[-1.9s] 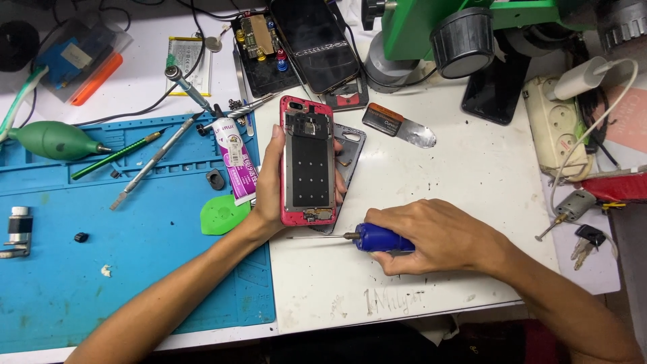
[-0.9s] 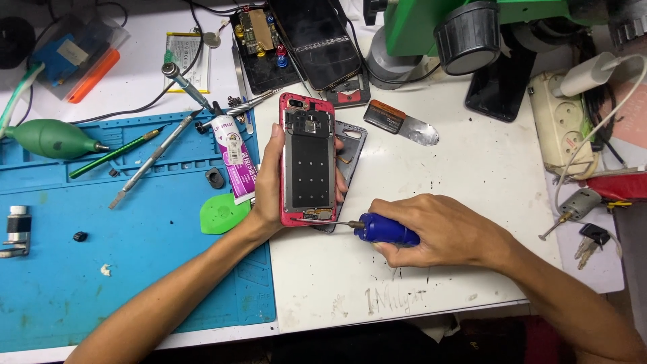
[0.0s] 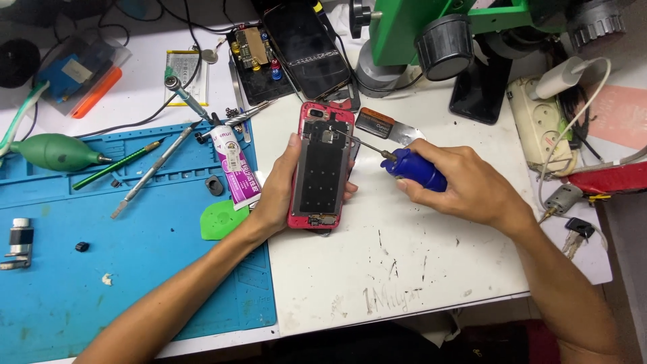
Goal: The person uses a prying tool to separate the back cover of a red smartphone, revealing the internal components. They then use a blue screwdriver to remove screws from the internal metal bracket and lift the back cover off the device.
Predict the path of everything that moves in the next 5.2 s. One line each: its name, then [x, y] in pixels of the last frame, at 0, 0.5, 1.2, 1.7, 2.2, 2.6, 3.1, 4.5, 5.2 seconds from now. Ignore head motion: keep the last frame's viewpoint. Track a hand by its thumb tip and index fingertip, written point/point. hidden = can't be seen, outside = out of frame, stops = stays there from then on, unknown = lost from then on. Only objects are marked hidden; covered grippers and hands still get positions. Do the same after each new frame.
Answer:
red smartphone with exposed internals: [321, 167] [361, 200] [361, 200] [361, 200] [361, 200] [385, 194] [378, 190] [423, 136] [425, 138]
blue electric screwdriver: [413, 168] [413, 194] [411, 184] [409, 188] [412, 187] [431, 181] [451, 169] [506, 244] [492, 244]
corded soldering iron with teal handle: [189, 100] [189, 100] [181, 77] hidden hidden hidden hidden hidden hidden
left hand: [292, 136]/[348, 154] [336, 157]/[349, 152] [197, 90]/[183, 106] unknown
right hand: [403, 183]/[405, 165] [397, 185]/[373, 184] [395, 169]/[374, 167] [389, 172]/[371, 173] [390, 172]/[372, 175] [420, 164]/[390, 164] [445, 165]/[408, 160] [488, 257]/[488, 223] [474, 257]/[490, 224]

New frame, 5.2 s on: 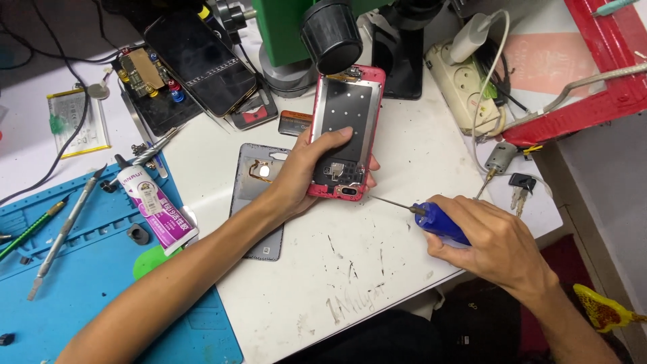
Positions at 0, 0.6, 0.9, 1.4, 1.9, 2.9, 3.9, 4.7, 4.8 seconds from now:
red smartphone with exposed internals: [345, 132] [342, 131] [342, 130] [342, 130] [338, 127] [340, 116] [340, 125] stops
blue electric screwdriver: [441, 222] [439, 222] [434, 222] [436, 221] [420, 221] [425, 211] [423, 215] [411, 210] [411, 210]
left hand: [350, 131]/[363, 138] [345, 130]/[361, 136] [344, 128]/[359, 133] [346, 129]/[358, 134] [342, 125]/[353, 134] [333, 124]/[351, 129] [342, 124]/[359, 134] [324, 109]/[370, 133] [323, 108]/[369, 132]
right hand: [427, 239]/[435, 202] [424, 241]/[432, 203] [421, 238]/[428, 202] [423, 239]/[430, 202] [410, 238]/[414, 204] [417, 227]/[416, 194] [415, 230]/[416, 200] [401, 229]/[407, 202] [401, 230]/[407, 202]

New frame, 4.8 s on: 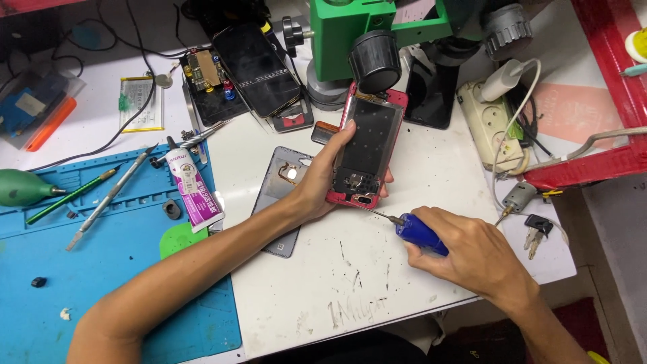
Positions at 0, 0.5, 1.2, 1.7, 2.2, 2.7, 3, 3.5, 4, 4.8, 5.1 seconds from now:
red smartphone with exposed internals: [367, 147] [367, 145] [367, 145] [367, 149] [360, 146] [356, 153] [354, 152] [353, 155] stops
blue electric screwdriver: [421, 233] [415, 230] [414, 229] [420, 225] [425, 149] [432, 158] [429, 159] [419, 166] [425, 169] stops
left hand: [354, 124]/[392, 153] [350, 123]/[392, 154] [346, 120]/[392, 152] [344, 119]/[394, 145] [335, 123]/[386, 145] [335, 130]/[378, 153] [336, 131]/[373, 152] [332, 133]/[376, 151] [338, 136]/[362, 114] [337, 136]/[354, 106] [336, 136]/[351, 105]
right hand: [408, 250]/[418, 225] [403, 248]/[411, 223] [401, 246]/[408, 219] [407, 240]/[411, 216] [411, 166]/[412, 131] [416, 176]/[421, 140] [413, 175]/[419, 140] [404, 176]/[408, 152] [410, 183]/[413, 155] stops

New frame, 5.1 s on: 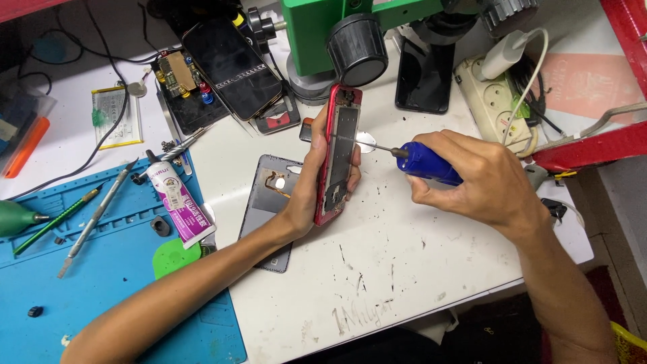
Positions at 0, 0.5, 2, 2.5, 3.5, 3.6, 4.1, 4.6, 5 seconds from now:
blue electric screwdriver: [428, 164] [427, 167] [415, 177] [412, 181] [405, 187] [402, 191] [403, 201] [402, 200] [413, 197]
left hand: [322, 138]/[338, 99] [322, 137]/[339, 98] [313, 131]/[344, 117] [314, 136]/[343, 106] [312, 134]/[363, 123] [311, 134]/[364, 124] [313, 137]/[357, 118] [309, 125]/[370, 167] [310, 123]/[372, 167]
right hand: [410, 181]/[416, 147] [410, 184]/[415, 149] [404, 198]/[404, 167] [401, 199]/[399, 170] [393, 207]/[391, 179] [393, 207]/[391, 180] [394, 217]/[389, 190] [396, 218]/[389, 188] [406, 218]/[401, 186]

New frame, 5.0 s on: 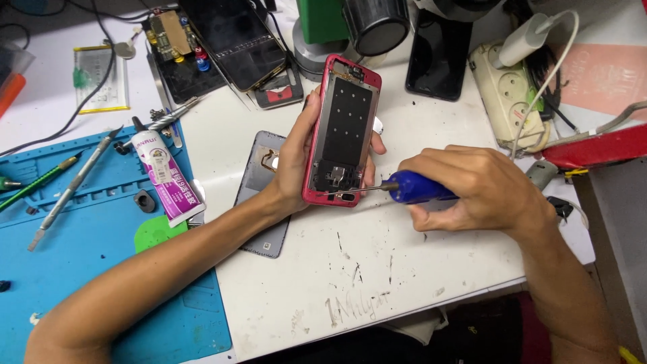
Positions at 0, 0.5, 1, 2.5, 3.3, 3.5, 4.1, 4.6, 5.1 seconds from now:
red smartphone with exposed internals: [343, 131] [375, 182] [370, 133] [306, 127] [313, 138] [313, 137] [325, 138] [328, 143] [309, 136]
blue electric screwdriver: [419, 187] [455, 158] [465, 155] [433, 192] [430, 216] [429, 217] [414, 212] [419, 136] [445, 146]
left hand: [316, 96]/[380, 149] [369, 128]/[395, 165] [362, 170]/[373, 135] [336, 115]/[338, 105] [335, 123]/[346, 132] [335, 123]/[347, 135] [300, 89]/[361, 119] [294, 89]/[366, 119] [296, 78]/[343, 105]
right hand: [410, 209]/[407, 174] [444, 174]/[428, 163] [462, 179]/[446, 165] [419, 210]/[421, 176] [415, 234]/[423, 202] [415, 237]/[421, 205] [401, 228]/[401, 195] [401, 153]/[406, 118] [438, 147]/[421, 127]

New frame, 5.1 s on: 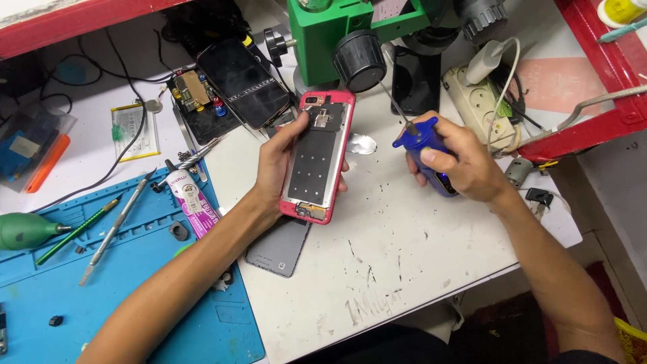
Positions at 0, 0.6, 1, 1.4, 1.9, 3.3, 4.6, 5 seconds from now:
red smartphone with exposed internals: [317, 158] [385, 191] [388, 182] stops
blue electric screwdriver: [429, 154] [426, 163] [429, 155] [421, 147] [422, 149] [416, 176] [410, 160] [409, 168]
gray phone back cover: [283, 235] [283, 235] [289, 226] [297, 215] [301, 213] [300, 131] [282, 122] [280, 127]
left hand: [302, 113]/[341, 130] [364, 165]/[356, 165] [321, 212]/[302, 147] [325, 217]/[326, 139] [314, 186]/[336, 151] [322, 153]/[335, 136] [297, 128]/[316, 113] [296, 130]/[313, 114]
right hand: [422, 155]/[407, 140] [396, 177]/[400, 155] [399, 169]/[407, 145] [397, 169]/[408, 140] [404, 163]/[412, 135] [391, 197]/[398, 169] [406, 181]/[392, 150] [404, 186]/[389, 157]

